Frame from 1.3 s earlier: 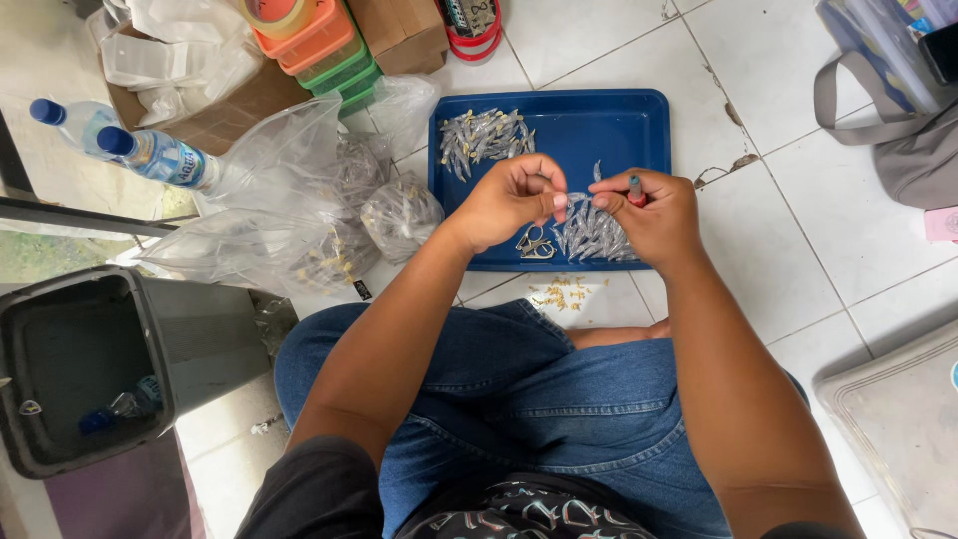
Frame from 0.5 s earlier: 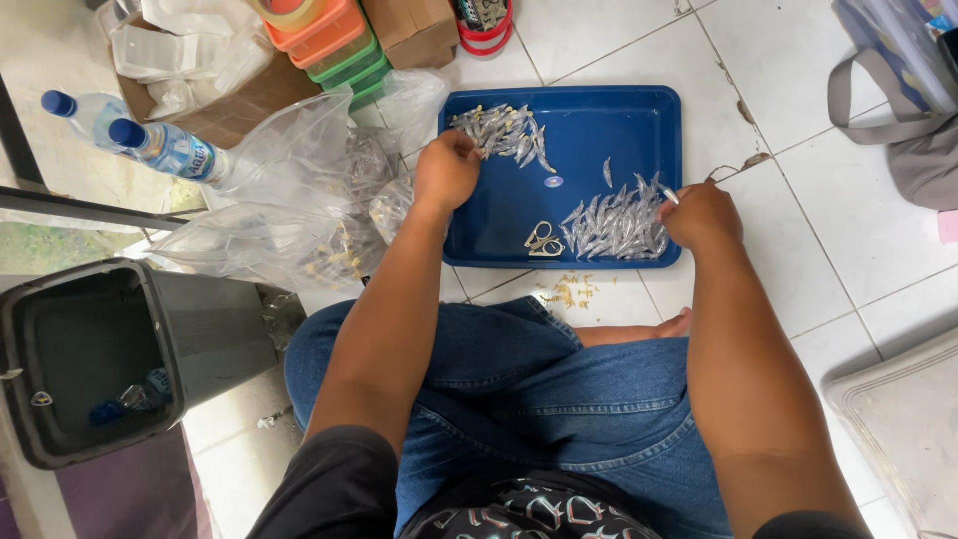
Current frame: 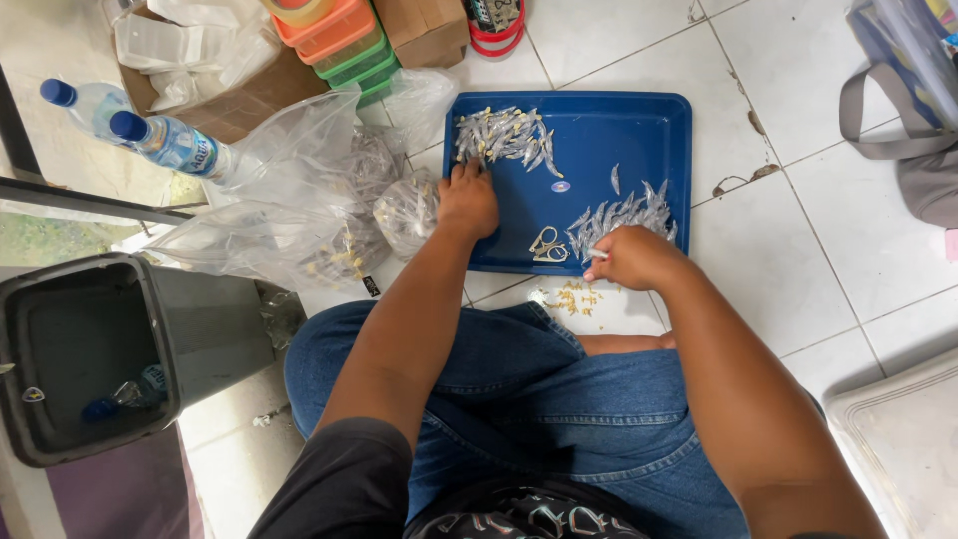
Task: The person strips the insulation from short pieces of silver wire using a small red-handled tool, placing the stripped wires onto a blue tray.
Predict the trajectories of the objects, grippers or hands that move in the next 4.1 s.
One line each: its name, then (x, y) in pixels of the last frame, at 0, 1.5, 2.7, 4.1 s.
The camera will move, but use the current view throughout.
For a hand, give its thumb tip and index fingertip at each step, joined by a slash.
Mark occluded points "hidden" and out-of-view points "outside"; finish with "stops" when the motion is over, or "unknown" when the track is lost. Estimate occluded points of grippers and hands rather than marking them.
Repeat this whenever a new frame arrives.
small red-handled tool: (599, 255) (624, 219) (602, 223) (622, 233)
small silver piece: hidden (547, 222) (575, 213) (584, 243)
left hand: (484, 194)/(488, 176) (548, 232)/(555, 215) (582, 225)/(578, 209) (572, 244)/(580, 240)
right hand: (590, 278)/(598, 280) (627, 233)/(614, 207) (604, 228)/(600, 218) (603, 236)/(595, 241)

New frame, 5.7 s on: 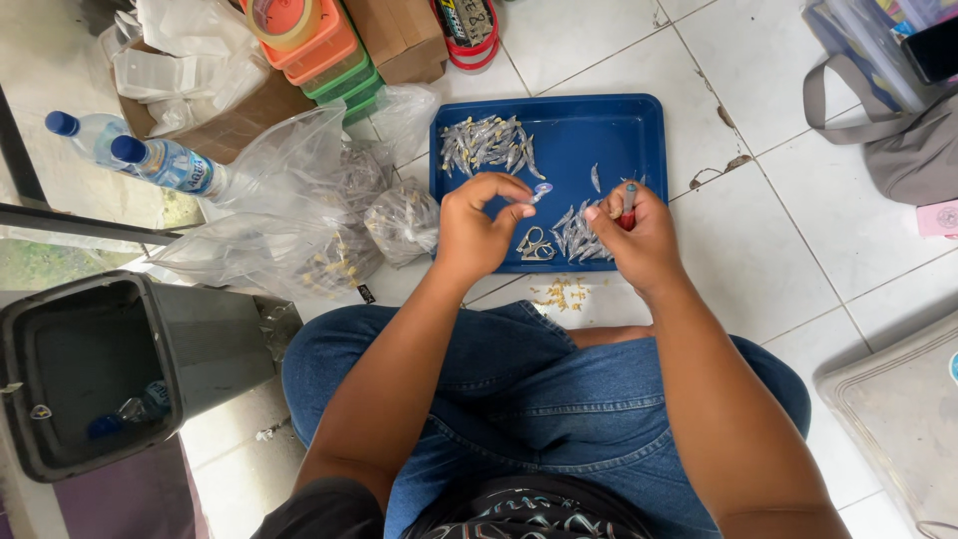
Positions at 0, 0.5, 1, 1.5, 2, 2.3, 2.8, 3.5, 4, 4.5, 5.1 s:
small red-handled tool: (629, 207) (612, 216) (608, 221) (608, 221) (570, 272) (570, 263) (612, 210) (627, 215) (633, 217) (676, 189) (670, 212)
small silver piece: (537, 195) (519, 187) (519, 184) (524, 177) (520, 171) (525, 175) (545, 196) (562, 200) (564, 196) (629, 188) (654, 214)
left hand: (537, 203)/(531, 201) (508, 175)/(520, 172) (501, 177)/(523, 169) (516, 189)/(523, 163) (516, 183)/(521, 163) (519, 186)/(525, 166) (541, 203)/(545, 190) (549, 207)/(551, 198) (548, 206)/(545, 200) (427, 137)/(423, 136) (461, 178)/(464, 172)
right hand: (594, 209)/(610, 217) (573, 215)/(572, 210) (567, 234)/(577, 226) (569, 235)/(570, 225) (575, 280)/(566, 287) (574, 288)/(571, 285) (568, 216)/(575, 186) (579, 204)/(588, 200) (587, 200)/(591, 201) (654, 202)/(653, 197) (666, 222)/(665, 223)

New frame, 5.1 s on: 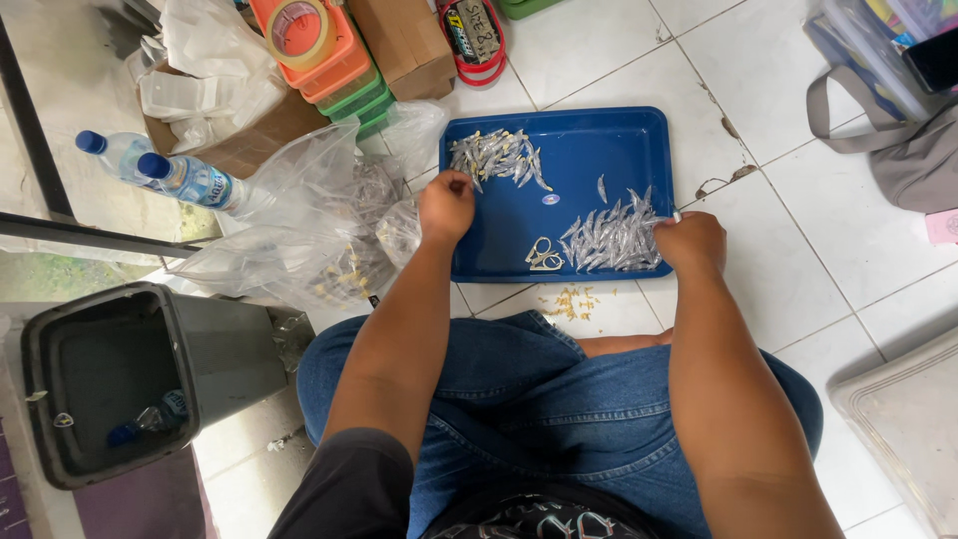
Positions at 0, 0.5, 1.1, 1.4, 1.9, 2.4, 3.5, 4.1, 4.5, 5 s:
small red-handled tool: (675, 219) (653, 200) (649, 198) (630, 189) (593, 220) (581, 210) (582, 212) (599, 197) (604, 200) (580, 214)
small silver piece: hidden hidden hidden (551, 172) (534, 201) (552, 201) (559, 206) (549, 207) (546, 199) (538, 216)
left hand: (469, 188)/(471, 182) (528, 197)/(546, 178) (540, 206)/(541, 205) (547, 179)/(551, 172) (537, 210)/(540, 194) (556, 209)/(553, 193) (549, 208)/(562, 203) (531, 203)/(552, 208) (530, 197)/(551, 199) (562, 219)/(563, 208)
right hand: (671, 228)/(671, 229) (633, 206)/(632, 207) (625, 207)/(623, 208) (624, 201)/(611, 193) (580, 220)/(568, 199) (586, 209)/(570, 207) (586, 212)/(578, 216) (602, 200)/(594, 210) (612, 199)/(594, 205) (586, 211)/(575, 219)

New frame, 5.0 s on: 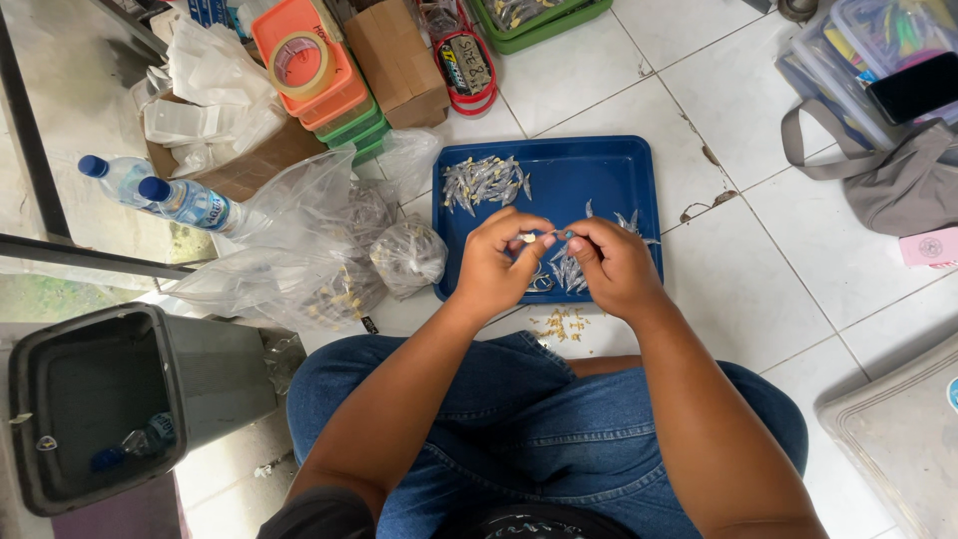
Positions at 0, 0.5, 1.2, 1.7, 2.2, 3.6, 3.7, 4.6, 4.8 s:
small red-handled tool: (569, 235) (566, 238) (595, 251) (568, 266) (566, 301) (570, 231) (570, 231) (585, 217) (598, 243)
small silver piece: (528, 237) (526, 240) (529, 240) (517, 217) (532, 229) (546, 224) (546, 222) (552, 232) (550, 232)
left hand: (551, 239)/(552, 229) (538, 233)/(544, 237) (549, 240)/(553, 239) (506, 220)/(542, 202) (534, 236)/(541, 224) (541, 232)/(548, 230) (542, 232)/(547, 230) (540, 236)/(551, 241) (538, 234)/(547, 240)
right hand: (574, 233)/(564, 240) (571, 238)/(563, 246) (561, 241)/(562, 230) (559, 273)/(566, 285) (570, 324)/(573, 324) (574, 232)/(571, 227) (574, 231)/(571, 227) (588, 220)/(592, 217) (577, 235)/(576, 223)

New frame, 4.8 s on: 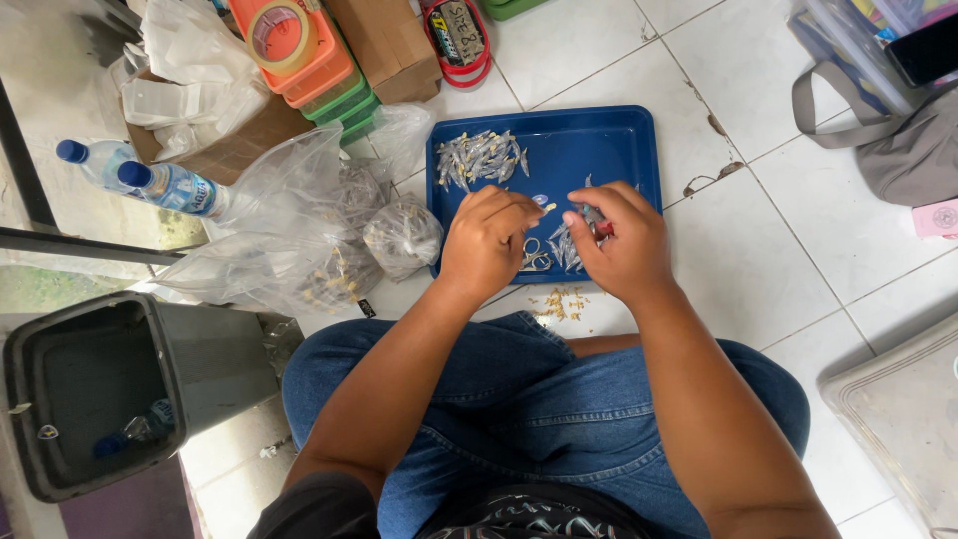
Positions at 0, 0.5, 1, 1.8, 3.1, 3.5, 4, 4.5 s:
small red-handled tool: (594, 220) (584, 237) (591, 225) (609, 229) (603, 235) (607, 233) (607, 236) (609, 243)
small silver piece: (543, 210) (544, 233) (545, 242) (550, 233) (562, 233) (557, 235) (562, 230) (562, 228)
left hand: (531, 211)/(540, 218) (543, 224)/(549, 233) (547, 242)/(544, 237) (552, 239)/(549, 228) (556, 236)/(556, 244) (561, 241)/(552, 232) stops
right hand: (572, 212)/(571, 199) (565, 236)/(554, 232) (567, 243)/(561, 243) (564, 238)/(573, 235) (575, 234)/(575, 241) (585, 229)/(583, 235) (580, 224)/(576, 225) (582, 218)/(576, 222)

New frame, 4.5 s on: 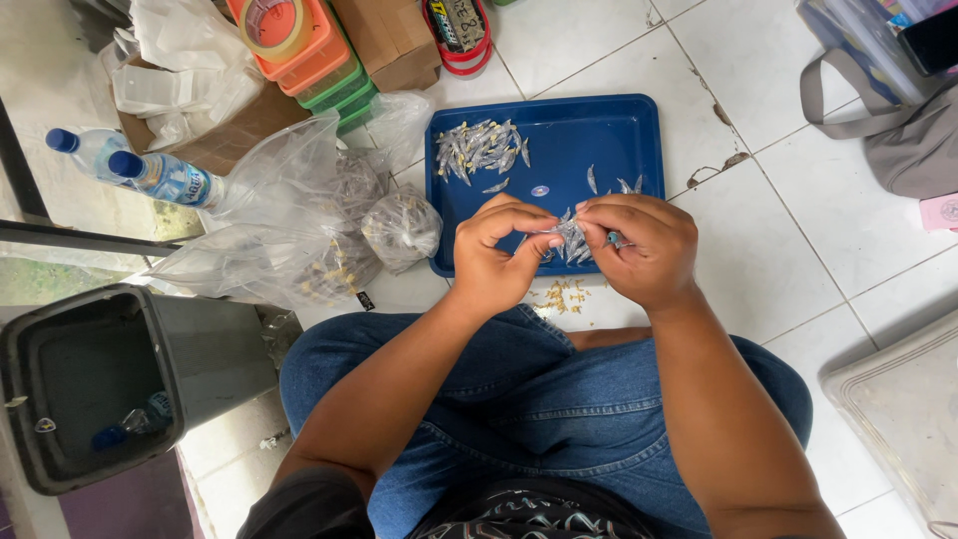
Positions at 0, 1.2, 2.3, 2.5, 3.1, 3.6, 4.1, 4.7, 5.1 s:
small red-handled tool: (614, 238) (616, 231) (673, 200) (666, 198) (604, 210) (564, 263) (561, 274) (614, 200) (639, 201)
small silver piece: (566, 223) (565, 219) (529, 208) (534, 204) (522, 175) (516, 186) (522, 193) (552, 199) (614, 208)
left hand: (565, 232)/(557, 224) (566, 232)/(552, 225) (524, 200)/(540, 204) (531, 200)/(538, 197) (513, 192)/(517, 168) (522, 193)/(525, 172) (529, 201)/(529, 182) (557, 209)/(551, 193) (446, 157)/(447, 154)
right hand: (586, 212)/(580, 216) (583, 208)/(578, 214) (621, 190)/(646, 198) (609, 184)/(625, 190) (577, 219)/(570, 211) (563, 283)/(556, 287) (568, 288)/(560, 296) (563, 197)/(564, 187) (626, 216)/(617, 212)

